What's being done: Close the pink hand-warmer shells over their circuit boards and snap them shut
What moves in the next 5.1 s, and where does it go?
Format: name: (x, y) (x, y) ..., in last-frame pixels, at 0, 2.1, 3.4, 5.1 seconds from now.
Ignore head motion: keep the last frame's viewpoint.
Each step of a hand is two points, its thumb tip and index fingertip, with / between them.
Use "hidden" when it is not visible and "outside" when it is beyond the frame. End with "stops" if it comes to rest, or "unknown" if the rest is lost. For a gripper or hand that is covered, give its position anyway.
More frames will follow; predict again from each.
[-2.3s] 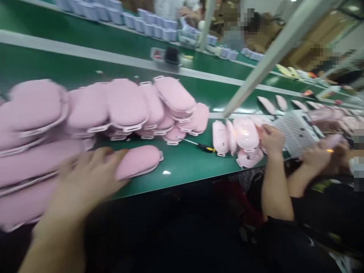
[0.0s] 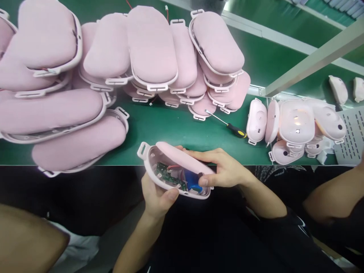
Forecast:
pink hand-warmer shell: (177, 171) (179, 153) (169, 136) (206, 153)
left hand: (170, 193)/(164, 150) (171, 161)/(176, 147) (196, 160)/(181, 129) (206, 164)/(197, 135)
right hand: (192, 192)/(175, 155) (188, 151)/(174, 147) (193, 151)/(179, 138) unknown

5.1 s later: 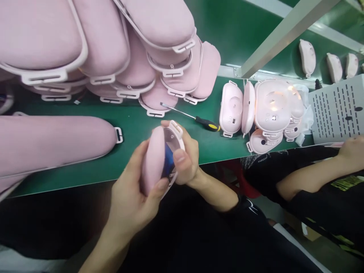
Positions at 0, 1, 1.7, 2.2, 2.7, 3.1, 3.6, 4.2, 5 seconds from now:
pink hand-warmer shell: (161, 161) (157, 181) (164, 218) (174, 228) (187, 229) (191, 223) (152, 183) (125, 175) (132, 170)
left hand: (162, 174)/(146, 139) (176, 191)/(152, 150) (178, 226)/(161, 181) (186, 252)/(170, 205) (191, 259)/(174, 202) (205, 247)/(185, 190) (149, 196)/(145, 170) (156, 196)/(142, 147) (158, 191)/(153, 161)

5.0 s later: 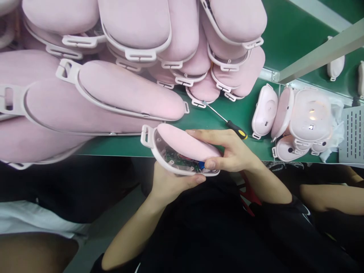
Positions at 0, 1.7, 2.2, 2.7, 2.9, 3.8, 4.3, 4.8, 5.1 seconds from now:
pink hand-warmer shell: (183, 151) (193, 146) (201, 154) (223, 168) (228, 175) (174, 141) (177, 140) (186, 138) (187, 135)
right hand: (203, 173)/(181, 133) (208, 151)/(196, 143) (201, 167)/(193, 156) (225, 186)/(234, 158) (233, 196)/(242, 171) (181, 145)/(177, 129) (186, 148)/(179, 136) (192, 147)/(193, 137) (175, 140)/(191, 136)

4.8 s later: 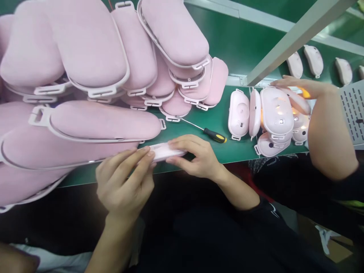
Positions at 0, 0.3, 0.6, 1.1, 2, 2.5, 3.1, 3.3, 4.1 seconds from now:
pink hand-warmer shell: (159, 152) (162, 149) (152, 156) (157, 245) (150, 240) (151, 242) (152, 241) (154, 242) (157, 242)
black and yellow screwdriver: (204, 130) (204, 130) (204, 130) (207, 129) (179, 215) (179, 216) (180, 217) (183, 218) (188, 236)
left hand: (154, 160)/(157, 150) (156, 158)/(158, 154) (151, 161)/(134, 159) (150, 210)/(142, 201) (148, 211)/(136, 210) (149, 211)/(137, 210) (152, 210)/(139, 208) (153, 212)/(143, 210) (162, 217)/(148, 201)
right hand: (165, 160)/(167, 149) (150, 156)/(168, 148) (168, 168)/(160, 151) (202, 145)/(206, 129) (187, 217)/(184, 210) (187, 218)/(185, 211) (185, 219)/(185, 211) (186, 221)/(184, 216) (195, 239)/(195, 231)

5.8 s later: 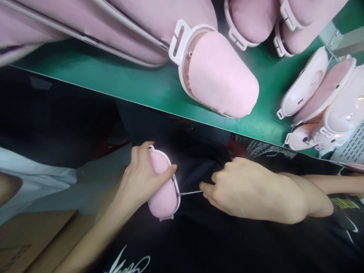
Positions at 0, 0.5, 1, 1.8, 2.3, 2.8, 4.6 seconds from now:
pink hand-warmer shell: hidden (162, 184) (163, 182) (180, 90) (218, 106) outside hidden
black and yellow screwdriver: (205, 191) (204, 189) (199, 188) (267, 83) stops
pink hand-warmer shell: (218, 73) (218, 73) (218, 73) (218, 73) (218, 73) (248, 86) (213, 83)
right hand: (210, 190)/(217, 193) (208, 186)/(213, 188) (206, 191)/(210, 191) (248, 113)/(263, 72) (211, 122)/(210, 103) outside (227, 106)/(242, 56)

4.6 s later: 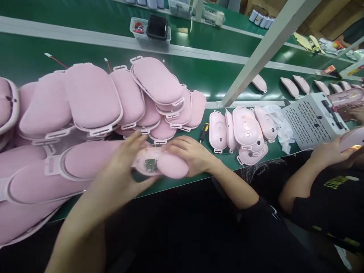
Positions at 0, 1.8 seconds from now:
pink hand-warmer shell: (160, 162) (150, 185)
left hand: (164, 174)/(147, 139) (119, 195)/(132, 158)
right hand: (171, 171)/(161, 148) (128, 187)/(130, 164)

